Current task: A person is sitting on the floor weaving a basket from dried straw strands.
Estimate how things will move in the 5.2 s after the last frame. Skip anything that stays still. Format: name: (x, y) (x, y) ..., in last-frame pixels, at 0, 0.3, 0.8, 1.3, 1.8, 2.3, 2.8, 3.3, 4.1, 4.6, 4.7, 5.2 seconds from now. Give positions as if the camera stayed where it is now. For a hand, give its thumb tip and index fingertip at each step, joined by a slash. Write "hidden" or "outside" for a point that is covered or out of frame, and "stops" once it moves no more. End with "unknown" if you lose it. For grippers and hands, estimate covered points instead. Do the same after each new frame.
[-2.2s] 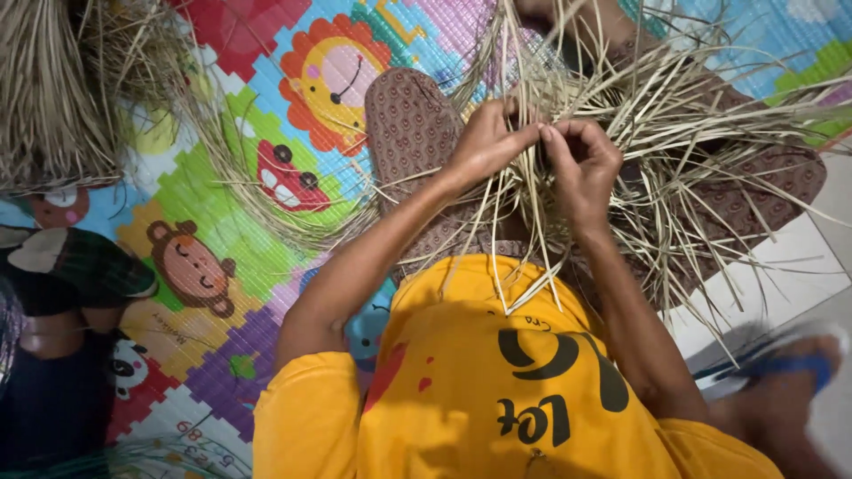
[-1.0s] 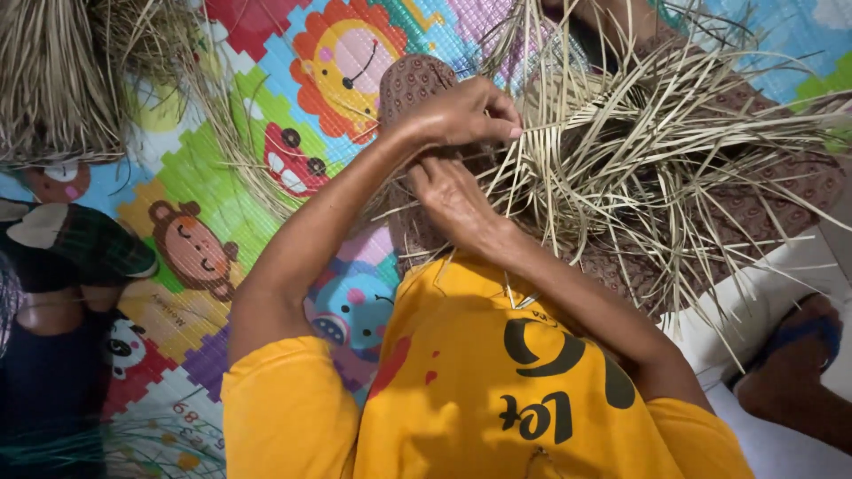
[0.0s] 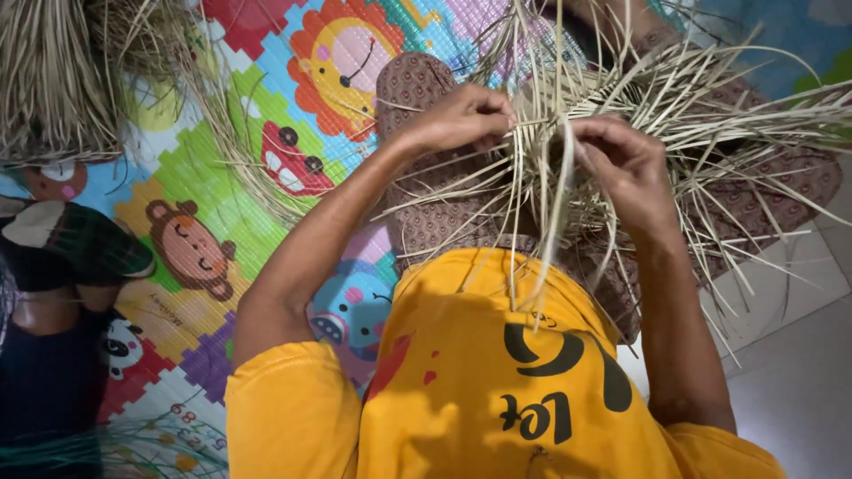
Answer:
left hand: (508, 126)/(504, 134) (511, 126)/(509, 132) (507, 125)/(504, 129) (507, 128)/(510, 129) (508, 127)/(504, 131) (503, 124)/(512, 130) (511, 124)/(513, 127) (512, 127)/(518, 118) (518, 129)/(512, 135) (512, 129)/(509, 138) (511, 127)/(514, 133) (520, 130)/(525, 121)
right hand: (574, 146)/(567, 132) (568, 127)/(544, 104) (538, 128)/(525, 126) (540, 130)/(539, 116) (533, 111)/(543, 112) (545, 123)/(533, 113) (546, 128)/(534, 111) (522, 112)/(520, 106) (532, 142)/(523, 146) (526, 136)/(524, 135) (519, 118)/(529, 117) (531, 129)/(539, 127)

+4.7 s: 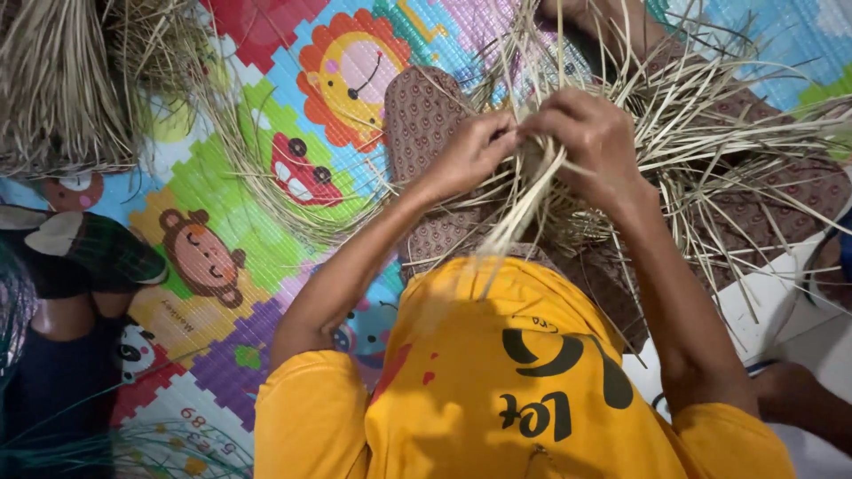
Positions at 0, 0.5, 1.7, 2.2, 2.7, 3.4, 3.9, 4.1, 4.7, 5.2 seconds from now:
left hand: (515, 136)/(518, 142) (523, 138)/(529, 130) (525, 143)/(517, 149) (535, 138)/(519, 133) (531, 133)/(524, 133) (540, 137)/(541, 116) (548, 145)/(522, 152) (550, 145)/(521, 149) (545, 123)/(538, 115) (547, 139)/(539, 137)
right hand: (522, 127)/(532, 125) (534, 137)/(542, 135) (547, 138)/(552, 139) (544, 122)/(547, 120) (546, 154)/(537, 149) (548, 125)/(553, 127) (555, 115)/(559, 116) (552, 112)/(563, 105) (550, 159)/(550, 159) (577, 111)/(580, 97)

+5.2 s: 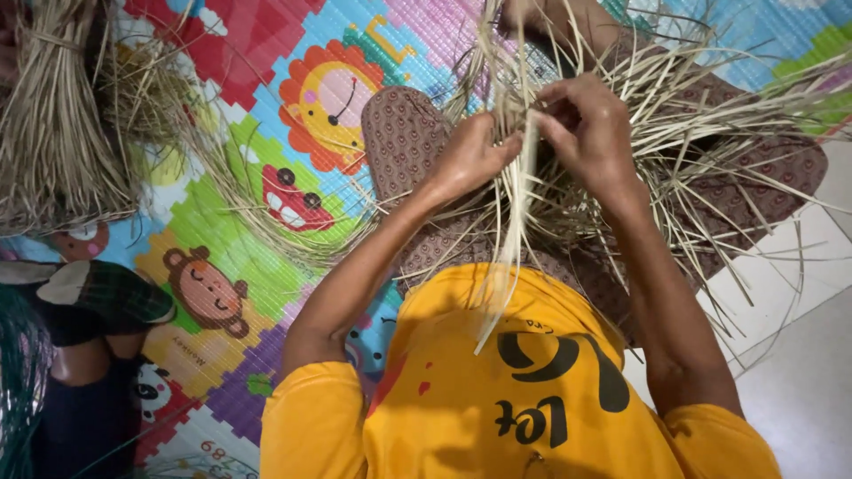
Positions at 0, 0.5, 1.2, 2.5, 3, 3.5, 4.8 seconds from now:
partly woven straw basket: (578, 149) (581, 149) (571, 149) (540, 142) (550, 139) (550, 137) (554, 150)
left hand: (522, 143)/(515, 142) (532, 134)/(505, 95) (528, 131)/(521, 120) (516, 93)/(526, 93) (521, 111)/(494, 88) (526, 122)/(478, 94) (536, 109)/(504, 142)
right hand: (547, 113)/(548, 100) (540, 156)/(540, 153) (536, 128)/(534, 118) (537, 127)/(540, 97) (558, 165)/(542, 154) (515, 165)/(489, 133) (557, 84)/(550, 77)

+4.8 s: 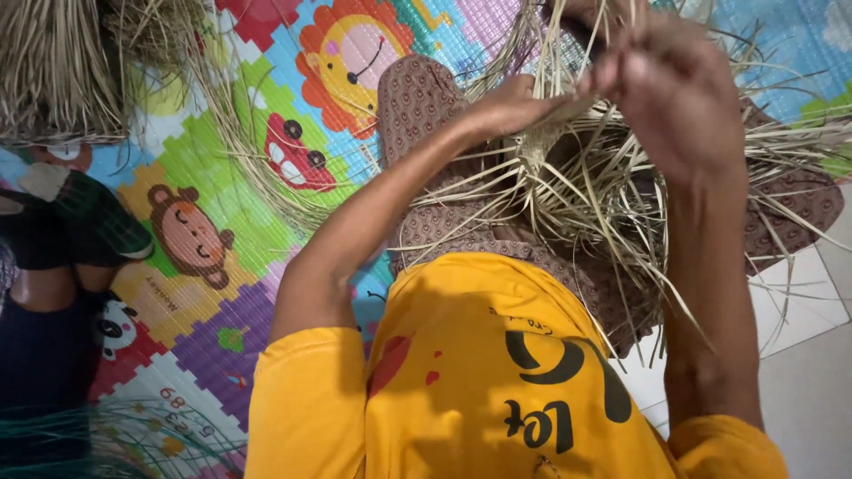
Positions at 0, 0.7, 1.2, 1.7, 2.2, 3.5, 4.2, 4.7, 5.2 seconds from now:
partly woven straw basket: (586, 144) (589, 146) (587, 136) (579, 138) (605, 156) (587, 138) (584, 138) (596, 132) (579, 144)
left hand: (578, 97)/(533, 128) (558, 122)/(540, 85) (511, 68)/(514, 84) (491, 73)/(495, 90) (551, 72)/(541, 69) (551, 70)/(548, 58) (487, 71)/(489, 76) (611, 203)/(615, 183) (592, 230)/(597, 221)
right hand: (628, 67)/(625, 57) (750, 363)/(671, 288) unknown

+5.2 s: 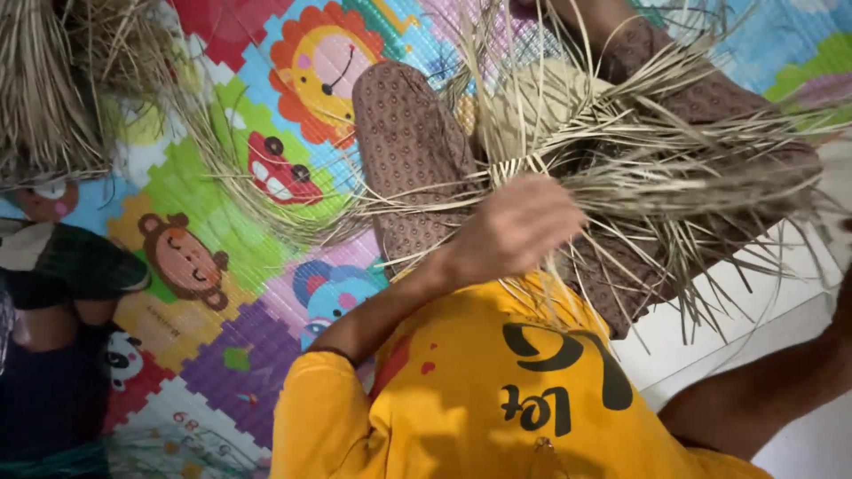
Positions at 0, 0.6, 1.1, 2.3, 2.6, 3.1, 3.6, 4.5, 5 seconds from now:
partly woven straw basket: (552, 140) (558, 125) (559, 130) (540, 139) (530, 145) (526, 134) (509, 131) (549, 128) (549, 128)
single straw strand: hidden hidden hidden hidden (268, 154) (307, 136) (410, 91) (524, 148) (529, 185)
left hand: (571, 226)/(575, 217) (525, 155)/(501, 158) (498, 153)/(506, 128) unknown
right hand: (773, 205)/(780, 179) (482, 240)/(498, 228) (548, 241)/(561, 203) (504, 261)/(500, 229) (492, 266)/(492, 230) (496, 264)/(498, 231) (525, 231)/(523, 196) (548, 140)/(547, 133) (822, 98)/(819, 117)

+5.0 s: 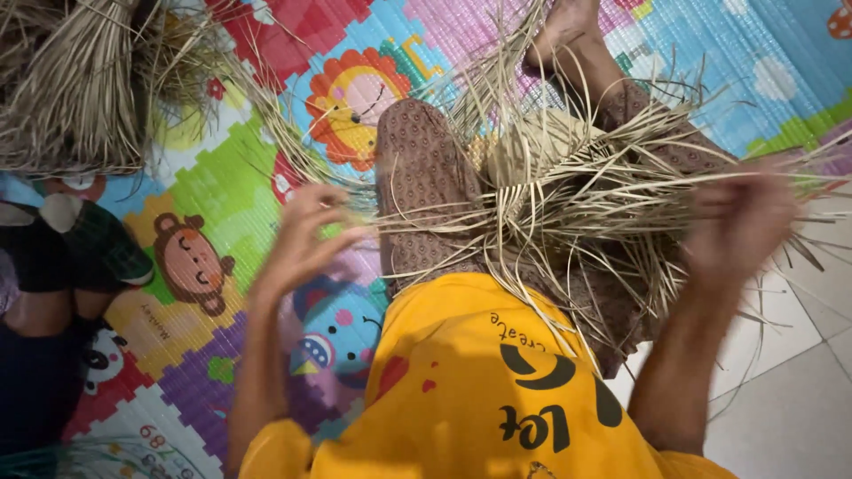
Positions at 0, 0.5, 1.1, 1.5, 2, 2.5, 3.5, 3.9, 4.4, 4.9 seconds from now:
single straw strand: (526, 220) (539, 176) (577, 146) (561, 146) (575, 96) (588, 255) (489, 200) (508, 231) (504, 244) (482, 179)
left hand: (362, 232)/(351, 233) (467, 189)/(460, 191) (552, 130)/(574, 127) (463, 35)/(457, 23) (173, 68)/(162, 56) (476, 225)/(484, 227) (427, 141)/(424, 145) (502, 246)/(498, 244) (465, 253)/(463, 261) (393, 199)/(390, 171)

